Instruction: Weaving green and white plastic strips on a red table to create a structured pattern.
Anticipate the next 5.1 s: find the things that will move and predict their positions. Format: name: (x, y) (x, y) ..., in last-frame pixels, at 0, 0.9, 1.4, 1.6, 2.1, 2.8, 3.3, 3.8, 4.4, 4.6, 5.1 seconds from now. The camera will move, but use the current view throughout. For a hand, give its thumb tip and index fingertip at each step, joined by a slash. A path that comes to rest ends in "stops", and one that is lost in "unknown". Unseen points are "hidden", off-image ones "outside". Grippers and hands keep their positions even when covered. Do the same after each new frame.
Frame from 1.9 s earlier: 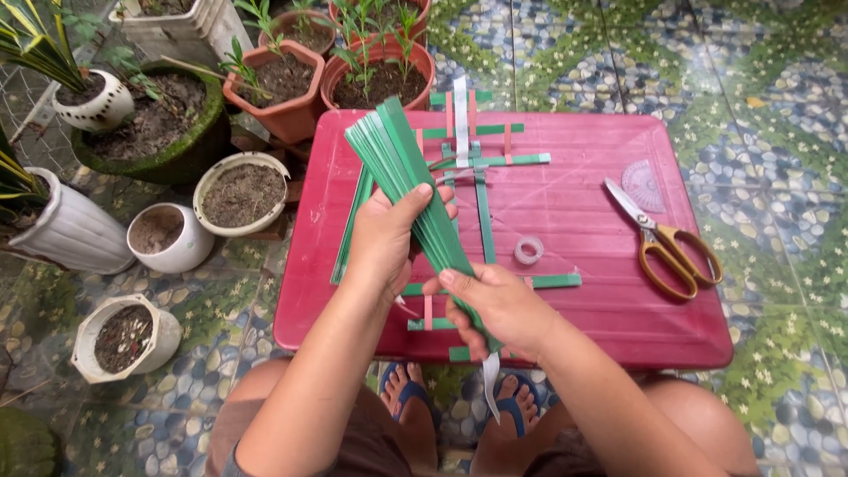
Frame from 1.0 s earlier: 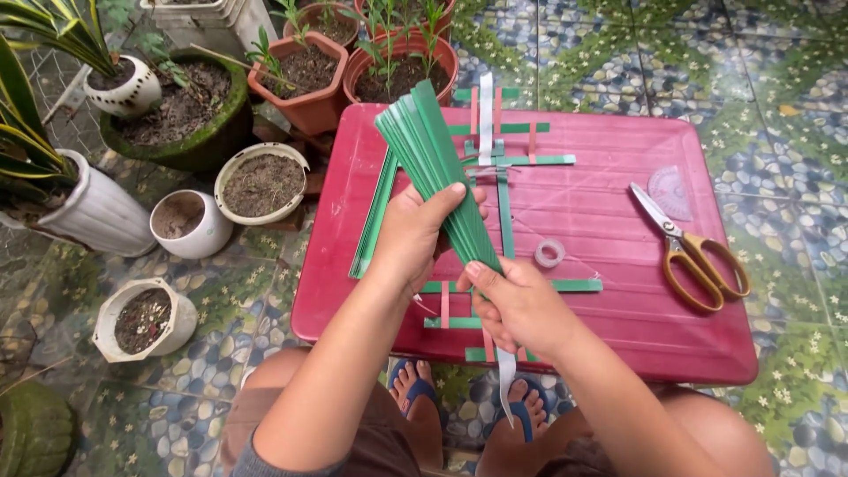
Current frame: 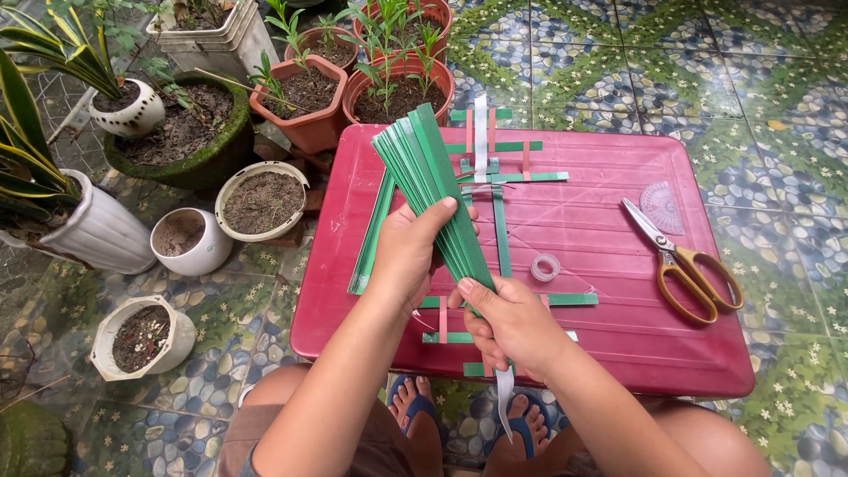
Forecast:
left hand: (456, 204)/(453, 197) (451, 200)/(446, 195) (450, 196)/(441, 192) (450, 196)/(441, 191) (454, 194)/(445, 188) (455, 193)/(447, 189) (446, 193)/(443, 192) (446, 193)/(442, 195) (447, 193)/(442, 199) (445, 190)/(438, 197) (446, 186)/(437, 195)
right hand: (463, 278)/(453, 304) (461, 277)/(447, 304) (462, 277)/(444, 305) (462, 278)/(443, 305) (463, 276)/(442, 304) (464, 273)/(439, 300) (466, 272)/(442, 299) (466, 271)/(442, 296) (468, 267)/(446, 289) stops

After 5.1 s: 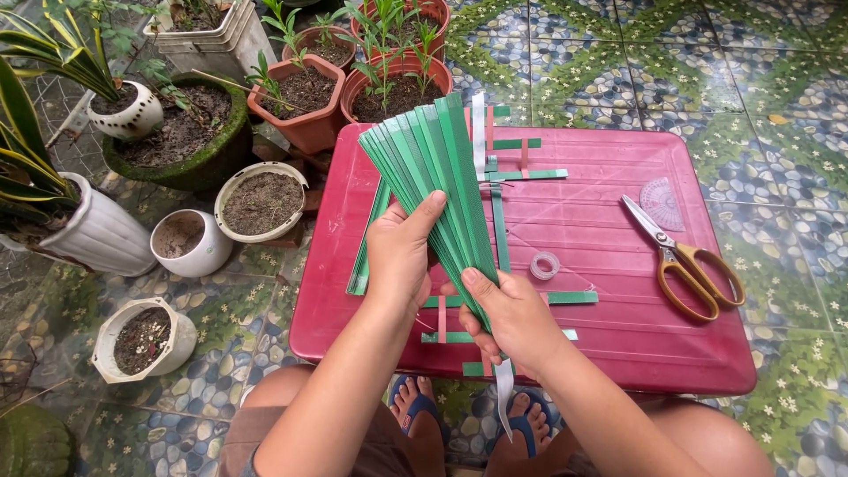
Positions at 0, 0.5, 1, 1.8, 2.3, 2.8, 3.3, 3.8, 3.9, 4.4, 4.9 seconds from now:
left hand: (442, 185)/(434, 194) (439, 188)/(433, 195) (439, 189)/(434, 192) (435, 190)/(432, 194) (429, 186)/(427, 192) (427, 189)/(427, 195) (427, 192)/(425, 194) (426, 194)/(418, 199) (426, 194)/(419, 198) (410, 196)/(410, 208) (415, 192)/(411, 207)
right hand: (469, 265)/(446, 288) (470, 263)/(450, 294) (469, 262)/(456, 293) (472, 260)/(467, 300) stops

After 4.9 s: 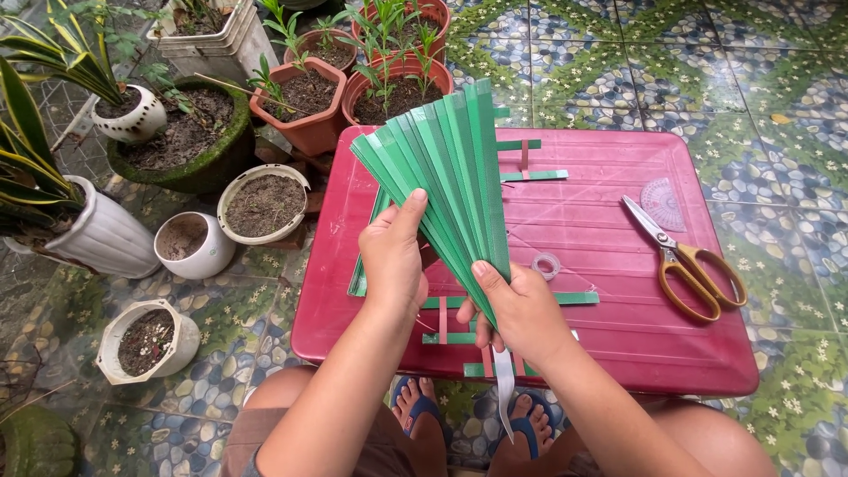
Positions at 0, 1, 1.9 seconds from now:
left hand: (415, 194)/(411, 209) (397, 184)/(418, 200) (415, 197)/(405, 225)

